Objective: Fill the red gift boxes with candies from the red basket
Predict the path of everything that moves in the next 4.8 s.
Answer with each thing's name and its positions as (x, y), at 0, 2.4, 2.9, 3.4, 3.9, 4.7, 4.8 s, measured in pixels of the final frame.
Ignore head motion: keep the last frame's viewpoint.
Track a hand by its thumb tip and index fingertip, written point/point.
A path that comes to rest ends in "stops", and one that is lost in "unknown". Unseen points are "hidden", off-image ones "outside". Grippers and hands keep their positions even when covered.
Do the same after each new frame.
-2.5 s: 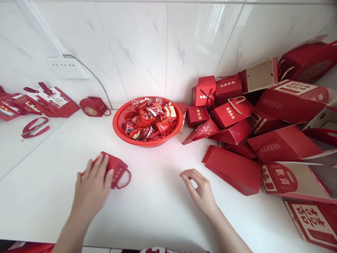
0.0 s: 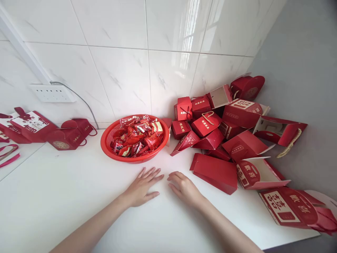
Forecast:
red double-happiness gift box with cord handles: (292, 207) (218, 218) (168, 204) (168, 211) (169, 211) (166, 184) (164, 184)
red double-happiness gift box without handles: (257, 174) (257, 174) (260, 185) (267, 195) (212, 150) (200, 155) (192, 154)
left hand: (159, 195)/(166, 177) (153, 188)/(154, 173) (153, 196)/(151, 170) (160, 210)/(162, 188) (155, 198)/(164, 186) (155, 198)/(166, 195) (159, 200)/(167, 195)
right hand: (172, 185)/(167, 182) (252, 202)/(252, 205) (253, 187)/(259, 175) (268, 196)/(277, 190) (214, 163)/(216, 165) (202, 168)/(192, 163) (182, 187)/(173, 185)

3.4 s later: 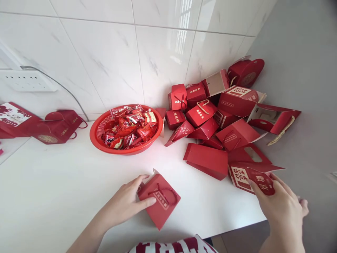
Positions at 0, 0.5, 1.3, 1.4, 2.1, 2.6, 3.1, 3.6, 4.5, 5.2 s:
red double-happiness gift box with cord handles: (160, 199) (159, 200) (157, 174) (155, 175) (157, 172) (154, 180) (154, 183) (152, 183) (148, 176) (145, 171)
red double-happiness gift box without handles: (253, 179) (205, 139) (191, 145) (184, 144) stops
left hand: (151, 199)/(153, 178) (146, 189)/(155, 177) (146, 188)/(157, 185) (150, 190)/(158, 184) (151, 183)/(153, 187) (152, 182)/(150, 188) (147, 181)/(146, 186) (142, 169)/(148, 163) unknown
right hand: (253, 180)/(262, 175) (205, 153)/(207, 154) (192, 158)/(183, 153) (173, 177)/(163, 176) (176, 180)/(163, 179) (162, 195)/(155, 196) (163, 175)/(169, 174) (160, 169)/(165, 175) (150, 194)/(157, 157) (156, 183)/(155, 168)

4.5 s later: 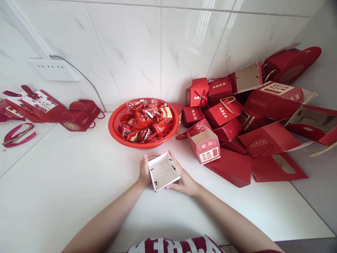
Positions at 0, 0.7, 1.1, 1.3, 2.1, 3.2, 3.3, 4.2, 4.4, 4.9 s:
small red wrapped candy with round logo: hidden hidden hidden (124, 122) (161, 169) stops
red candy pouch with gold label: hidden hidden hidden hidden hidden hidden hidden (140, 144) (157, 150) (164, 144)
right hand: (165, 190)/(172, 153) (171, 180)/(172, 165) (179, 175)/(175, 165) (179, 175)/(175, 166) (180, 174)/(176, 165) (180, 175)/(175, 166) (180, 175)/(175, 166) (180, 169)/(176, 158) (168, 155)/(161, 143) (168, 139)/(166, 147)

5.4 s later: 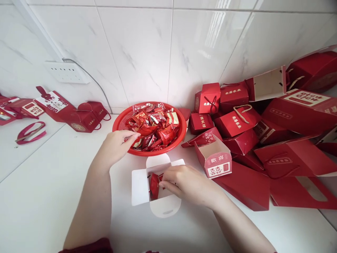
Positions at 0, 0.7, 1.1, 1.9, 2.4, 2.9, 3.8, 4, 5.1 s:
red double-happiness gift box with cord handles: (161, 184) (161, 184) (162, 184) (162, 183) (162, 183) (162, 184) (169, 198) (171, 196) (175, 200)
red candy packet with white pattern: hidden hidden (143, 138) (148, 141) (140, 139) (169, 201) (169, 201) (169, 201) hidden
left hand: (139, 136)/(142, 138) (148, 139)/(145, 138) (138, 136)/(139, 136) (145, 145)/(145, 147) (135, 138)/(138, 139) (137, 164)/(138, 170) (162, 199)/(167, 173) (163, 206)/(170, 176) (165, 193)/(173, 178)
right hand: (164, 182)/(171, 190) (173, 171)/(179, 176) (172, 170)/(178, 175) (174, 167)/(179, 172) (176, 165)/(180, 170) (194, 180)/(191, 184) (184, 225)/(184, 180) (186, 205)/(180, 180) (188, 208)/(188, 201)

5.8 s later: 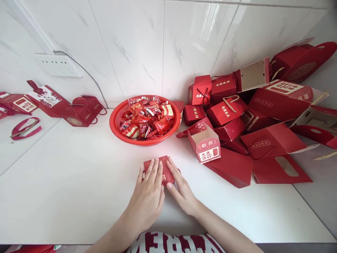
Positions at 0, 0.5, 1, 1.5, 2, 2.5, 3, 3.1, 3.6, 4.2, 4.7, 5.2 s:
red double-happiness gift box with cord handles: (160, 172) (115, 174) (59, 141) (60, 130) (62, 128) (65, 125) stops
red double-happiness gift box without handles: (205, 143) (205, 143) (205, 143) (205, 143) (205, 143) (205, 143) (205, 143) (205, 143) (202, 146) (174, 168) (167, 160) (168, 166)
left hand: (164, 186)/(167, 163) (128, 180)/(129, 158) (70, 132)/(62, 128) (69, 122)/(61, 118) (75, 125)/(64, 116) (76, 125)/(68, 115) (81, 116)/(66, 104) (85, 109)/(68, 93) (148, 163)/(162, 154) (171, 172)/(161, 162) (152, 158)/(147, 161) (160, 163)/(150, 172)
right hand: (167, 184)/(167, 163) (164, 192)/(157, 180) (168, 187)/(161, 179) (168, 183)/(162, 179) (167, 184)/(160, 183) (166, 183)/(160, 181) (172, 176)/(166, 170) (180, 172)/(174, 164) (213, 143)/(211, 153) (189, 161)/(189, 164) (187, 158)/(190, 163) (180, 162)/(188, 172)

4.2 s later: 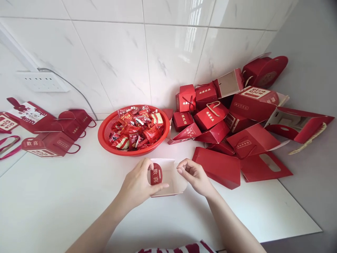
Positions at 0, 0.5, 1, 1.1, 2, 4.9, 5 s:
red double-happiness gift box without handles: (166, 177) (159, 169) (161, 175) (161, 176) (162, 172) (153, 173) (153, 173)
left hand: (163, 182)/(151, 173) (143, 169)/(138, 173) (152, 174)/(142, 184) (151, 175)/(143, 183) (153, 182)/(151, 185) (110, 135)/(108, 127) (114, 139)/(115, 135)
right hand: (179, 169)/(180, 172) (178, 166)/(181, 170) (171, 171)/(180, 181) (171, 171)/(180, 181) (164, 191)/(160, 190) unknown

